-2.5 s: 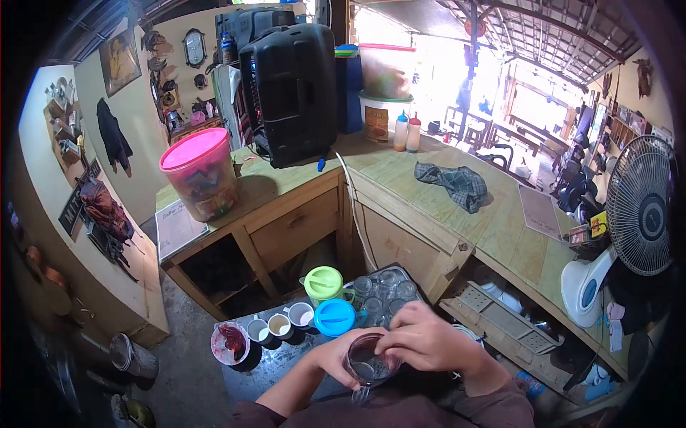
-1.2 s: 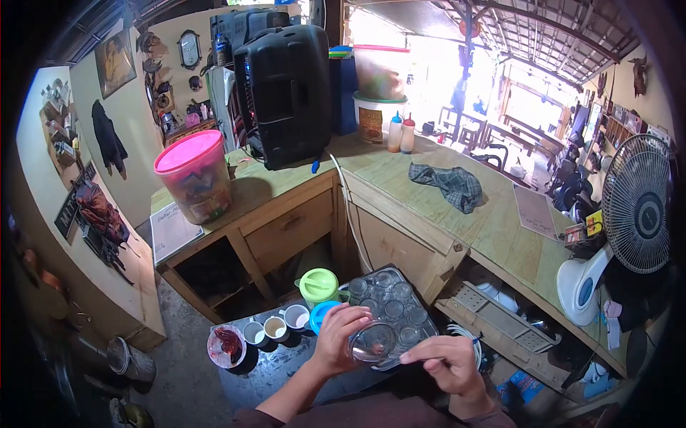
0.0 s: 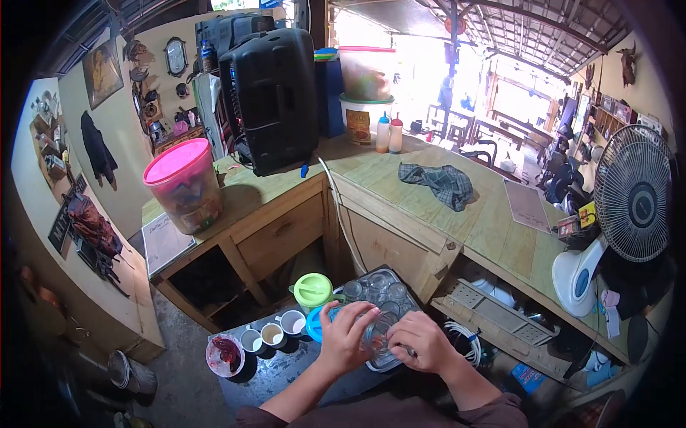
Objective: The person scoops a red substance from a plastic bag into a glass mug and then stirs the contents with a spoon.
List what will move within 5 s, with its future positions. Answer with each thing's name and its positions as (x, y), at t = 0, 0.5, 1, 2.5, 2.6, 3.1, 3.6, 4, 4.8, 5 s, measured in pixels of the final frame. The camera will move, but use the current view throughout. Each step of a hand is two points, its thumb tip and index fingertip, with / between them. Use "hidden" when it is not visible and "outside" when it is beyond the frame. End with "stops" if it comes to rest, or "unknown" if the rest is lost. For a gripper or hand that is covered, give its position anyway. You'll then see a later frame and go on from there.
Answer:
clear glass mug: (377, 334) (379, 349) (372, 366) (385, 343) (381, 340) (386, 338) (384, 338) stops
metal spoon: (405, 348) (399, 339) (403, 334) (415, 357) (411, 358) (404, 364) (395, 366) (427, 365) (402, 346) (413, 344)
left hand: (377, 337)/(377, 309) (383, 378)/(392, 326) (335, 383)/(408, 359) (385, 353)/(388, 313) (386, 346)/(386, 312) (394, 335)/(381, 314) (394, 336)/(378, 316) (390, 336)/(371, 313) (383, 341)/(374, 306) (385, 349)/(376, 310)
right hand: (388, 349)/(395, 345) (401, 347)/(412, 339) (409, 345)/(400, 333) (413, 362)/(413, 351) (405, 367)/(408, 352) (391, 372)/(393, 360) (384, 371)/(381, 357) (424, 378)/(421, 364) (395, 346)/(403, 343) (409, 341)/(413, 336)

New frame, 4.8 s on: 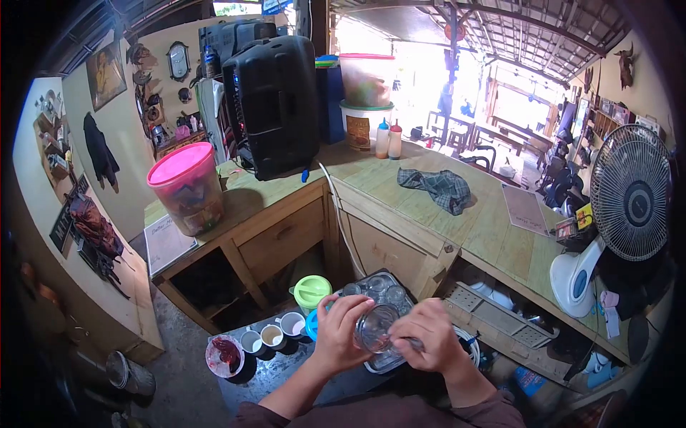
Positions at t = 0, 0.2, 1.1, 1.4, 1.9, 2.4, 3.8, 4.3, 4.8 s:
clear glass mug: (376, 328) (377, 332) (375, 362) (378, 365) (381, 351) (378, 340) (376, 333) stops
metal spoon: (399, 341) (409, 339) (398, 338) (396, 346) (419, 329) (414, 327) (395, 351) (399, 354) (406, 358)
left hand: (381, 338)/(372, 302) (383, 346)/(374, 307) (361, 388)/(395, 343) (368, 393)/(400, 346) (384, 379)/(395, 329) (386, 362)/(385, 314) (385, 336)/(374, 311) (382, 334)/(370, 308) (381, 350)/(373, 312)
right hand: (392, 341)/(399, 339) (405, 336)/(409, 331) (401, 343)/(395, 336) (396, 350)/(388, 342) (416, 333)/(414, 326) (408, 333)/(412, 324) (388, 359)/(383, 347) (398, 366)/(392, 350) (404, 373)/(403, 360)

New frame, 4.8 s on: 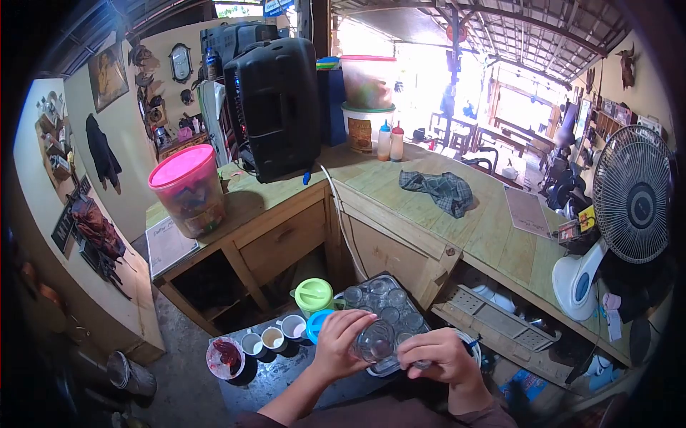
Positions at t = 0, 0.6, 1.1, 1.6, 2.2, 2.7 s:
clear glass mug: (373, 340) (372, 348) (372, 348) (367, 349) (361, 351) (353, 351)
metal spoon: (405, 363) (406, 346) (411, 345) (394, 349) (373, 349) (367, 342)
left hand: (380, 354)/(373, 316) (380, 363)/(372, 322) (380, 364)/(372, 322) (378, 364)/(369, 324) (378, 371)/(367, 326) (369, 374)/(360, 326)
right hand: (403, 378)/(402, 365) (410, 347)/(404, 345) (410, 346)/(410, 345) (390, 348)/(392, 347) (383, 351)/(379, 347) (375, 346)/(370, 338)

